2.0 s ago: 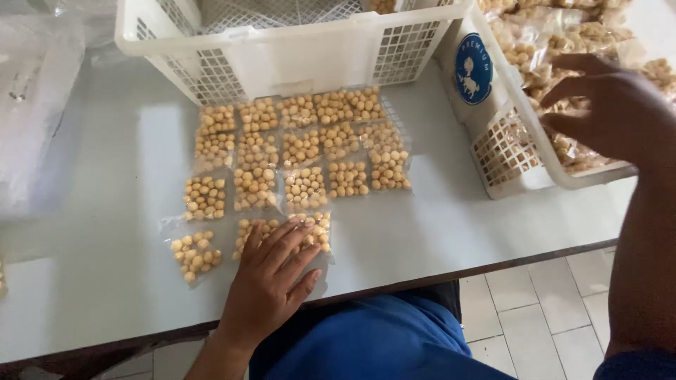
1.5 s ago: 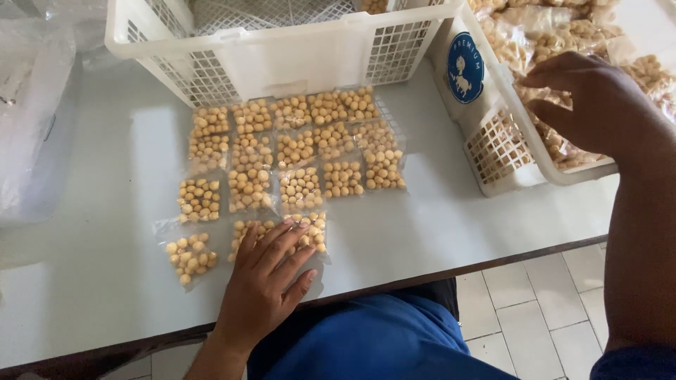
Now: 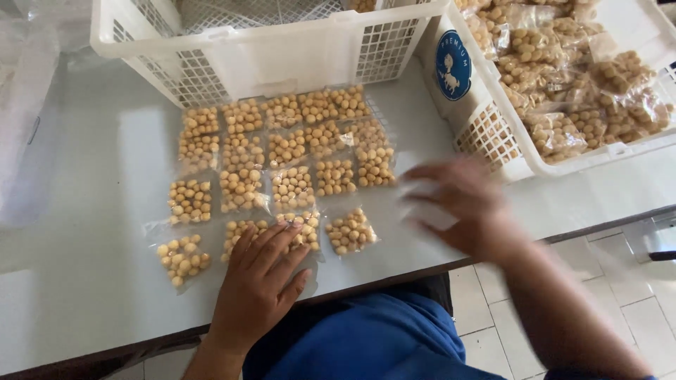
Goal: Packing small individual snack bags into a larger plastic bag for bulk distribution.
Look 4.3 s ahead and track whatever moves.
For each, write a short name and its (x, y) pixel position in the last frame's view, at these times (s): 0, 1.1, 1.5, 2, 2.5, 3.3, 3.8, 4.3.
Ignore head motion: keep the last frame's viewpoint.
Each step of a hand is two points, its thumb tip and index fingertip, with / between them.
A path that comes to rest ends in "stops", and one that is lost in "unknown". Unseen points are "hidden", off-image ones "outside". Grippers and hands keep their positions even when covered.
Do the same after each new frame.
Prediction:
small bag of round snacks: (351, 231) (340, 221) stops
small bag of round snacks: hidden (529, 105) (534, 84) (380, 210) (380, 206) stops
left hand: (307, 269)/(309, 245) (353, 275)/(354, 255) (352, 275)/(353, 255) (353, 276)/(352, 258) (320, 272)/(299, 222) (80, 22)/outside (63, 10)/(77, 1) unknown
right hand: (405, 213)/(403, 200) (516, 111)/(500, 86) (580, 102)/(570, 100) (384, 254)/(383, 225) (348, 283)/(346, 224) (381, 243)/(384, 218) stops

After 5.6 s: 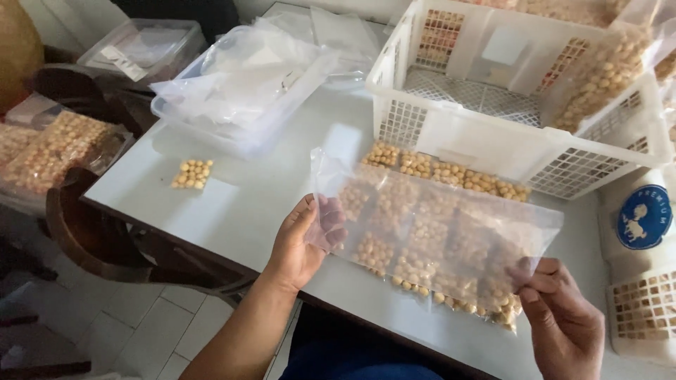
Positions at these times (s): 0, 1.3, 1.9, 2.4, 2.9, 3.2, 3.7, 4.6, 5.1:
small bag of round snacks: (500, 302) (500, 302) (500, 302) (500, 302) (500, 302) (500, 302) (499, 319) (573, 310) (525, 325)
large clear plastic bag: (433, 232) (455, 290) (462, 299) (465, 302) (427, 278) (376, 198) (396, 193) (415, 210) (505, 299)
left hand: (314, 204)/(322, 205) (347, 245)/(374, 225) (341, 233)/(374, 227) (335, 236)/(363, 231) (318, 207)/(323, 218) (290, 181)/(301, 183) (312, 170)/(320, 173) (332, 185)/(339, 191) (374, 223)/(385, 226)
right hand: (526, 290)/(512, 274) (428, 324)/(381, 282) (413, 320)/(376, 252) (413, 322)/(376, 255) (421, 305)/(385, 263) (525, 289)/(501, 269) (489, 373)/(490, 311) (609, 327)/(595, 317) (558, 347)/(529, 311)

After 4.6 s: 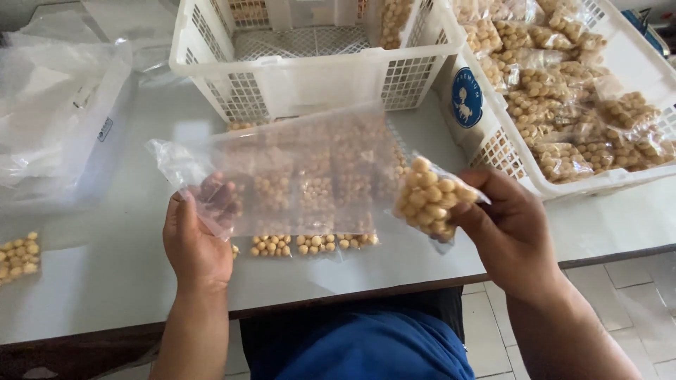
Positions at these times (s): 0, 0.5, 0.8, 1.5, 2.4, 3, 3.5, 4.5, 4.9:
small bag of round snacks: (433, 201) (404, 233) (361, 233) (313, 290) (298, 279) (303, 271) (256, 235) (245, 221) (244, 222)
large clear plastic bag: (283, 177) (379, 220) (402, 233) (405, 272) (395, 258) (403, 252) (324, 204) (292, 174) (292, 176)
small bag of round snacks: (390, 184) (390, 184) (390, 184) (390, 184) (390, 184) (390, 184) (397, 195) (410, 213) (428, 185)
left hand: (186, 192)/(200, 195) (250, 209)/(265, 206) (278, 242)/(307, 218) (303, 279)/(319, 250) (310, 289)/(305, 246) (328, 293)/(305, 233) (279, 253)/(250, 217) (254, 238)/(242, 199) (253, 238)/(241, 201)
right hand: (454, 202)/(447, 198) (428, 238)/(401, 220) (385, 235)/(373, 241) (303, 283)/(306, 282) (308, 276)/(274, 256) (338, 274)/(299, 268) (404, 197)/(381, 196) (417, 221)/(413, 206) (434, 189)/(430, 181)

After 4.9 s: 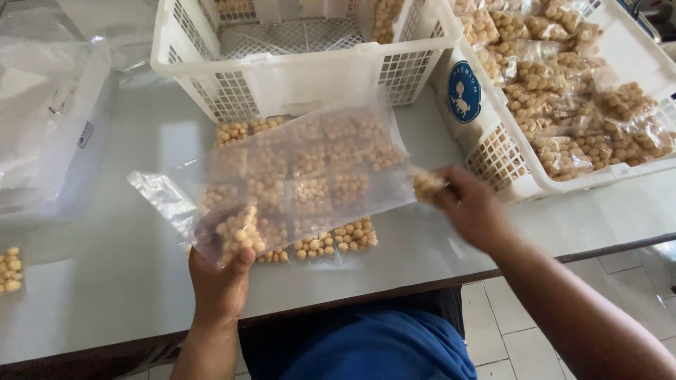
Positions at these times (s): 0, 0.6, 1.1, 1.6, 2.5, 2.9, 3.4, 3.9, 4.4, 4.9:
small bag of round snacks: (239, 232) (263, 240) (284, 256) (273, 259) (282, 265) (271, 264) (267, 264) (267, 267) (251, 262) (225, 239)
large clear plastic bag: (287, 182) (327, 205) (357, 222) (373, 244) (374, 239) (373, 245) (368, 243) (367, 239) (352, 242) (278, 183)
small bag of round snacks: (427, 185) (421, 202) (283, 235) (255, 241) (246, 226) (241, 236) (247, 228) (246, 222) (228, 234) (220, 221)
left hand: (250, 249)/(235, 208) (277, 262)/(262, 217) (297, 284)/(282, 220) (311, 299)/(291, 223) (303, 295)/(295, 232) (305, 292)/(297, 234) (296, 290)/(289, 232) (295, 292)/(284, 233) (279, 290)/(266, 224) (224, 256)/(225, 206)
right hand: (434, 188)/(429, 181) (443, 207)/(421, 185) (321, 228)/(297, 218) (289, 264)/(276, 261) (298, 257)/(271, 243) (293, 270)/(268, 260) (296, 280)/(259, 271) (284, 273)/(263, 259) (306, 272)/(247, 270) (400, 135)/(389, 129)

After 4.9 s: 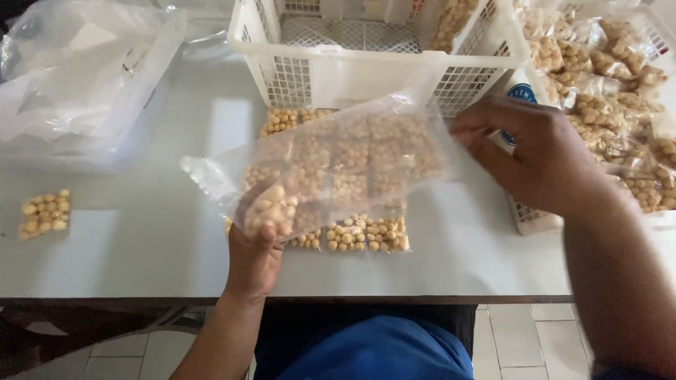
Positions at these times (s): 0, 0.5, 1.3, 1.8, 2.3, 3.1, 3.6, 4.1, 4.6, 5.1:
small bag of round snacks: (269, 214) (273, 215) (291, 226) (308, 241) (299, 243) (302, 244) (303, 244) (301, 247) (280, 220) (263, 210)
large clear plastic bag: (327, 169) (336, 170) (362, 194) (405, 226) (396, 225) (406, 235) (408, 240) (404, 241) (359, 185) (320, 166)
small bag of round snacks: (269, 195) (275, 195) (294, 210) hidden hidden hidden hidden hidden hidden hidden
small bag of round snacks: (425, 161) (433, 188) (501, 170) (350, 224) (291, 218) (294, 211) (294, 212) (296, 225) (277, 194) (256, 186)
left hand: (269, 229)/(271, 183) (271, 227)/(266, 180) (287, 245)/(297, 193) (307, 257)/(318, 206) (304, 257)/(312, 207) (318, 262)/(326, 226) (310, 263)/(327, 227) (299, 261)/(322, 210) (277, 238)/(288, 204) (257, 223)/(262, 177)
right hand: (462, 141)/(451, 133) (424, 196)/(432, 175) (503, 181)/(502, 162) (385, 234)/(356, 205) (329, 226)/(315, 229) (348, 235)/(331, 237) (333, 236)/(309, 221) (348, 251)/(316, 219) (414, 200)/(378, 178) (426, 152)/(424, 122)

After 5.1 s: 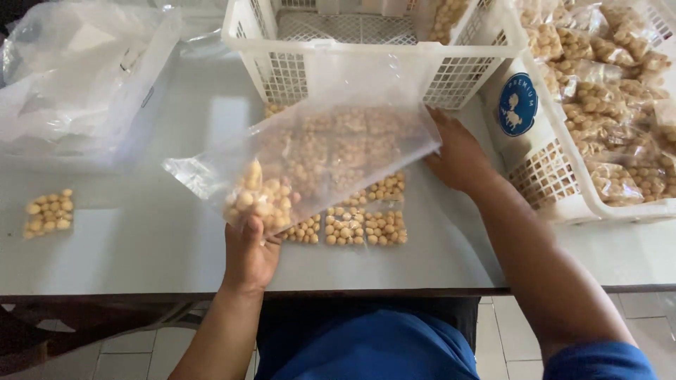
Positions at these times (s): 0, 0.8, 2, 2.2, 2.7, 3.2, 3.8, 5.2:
small bag of round snacks: (261, 206) (273, 209) (292, 236) (293, 239) (289, 235) (293, 237) (281, 233) (295, 233)
large clear plastic bag: (317, 160) (333, 166) (386, 221) (390, 230) (386, 221) (387, 221) (377, 214) (394, 223)
small bag of round snacks: (254, 182) (266, 182) (292, 208) (293, 207) hidden hidden hidden hidden
small bag of round snacks: (420, 125) (485, 135) (348, 228) (328, 224) (299, 206) (297, 214) (299, 217) (341, 243)
left hand: (254, 218)/(259, 173) (271, 224)/(266, 173) (295, 249)/(321, 207) (290, 251)/(318, 203) (282, 249)/(307, 201) (304, 249)/(311, 191) (276, 242)/(301, 191) (295, 247)/(316, 201)
right hand: (424, 145)/(422, 115) (505, 134)/(485, 124) (383, 256)/(350, 213) (375, 266)/(326, 208) (379, 224)/(329, 225) (340, 239)/(283, 212) (349, 245)/(308, 229) (357, 258)/(298, 206)

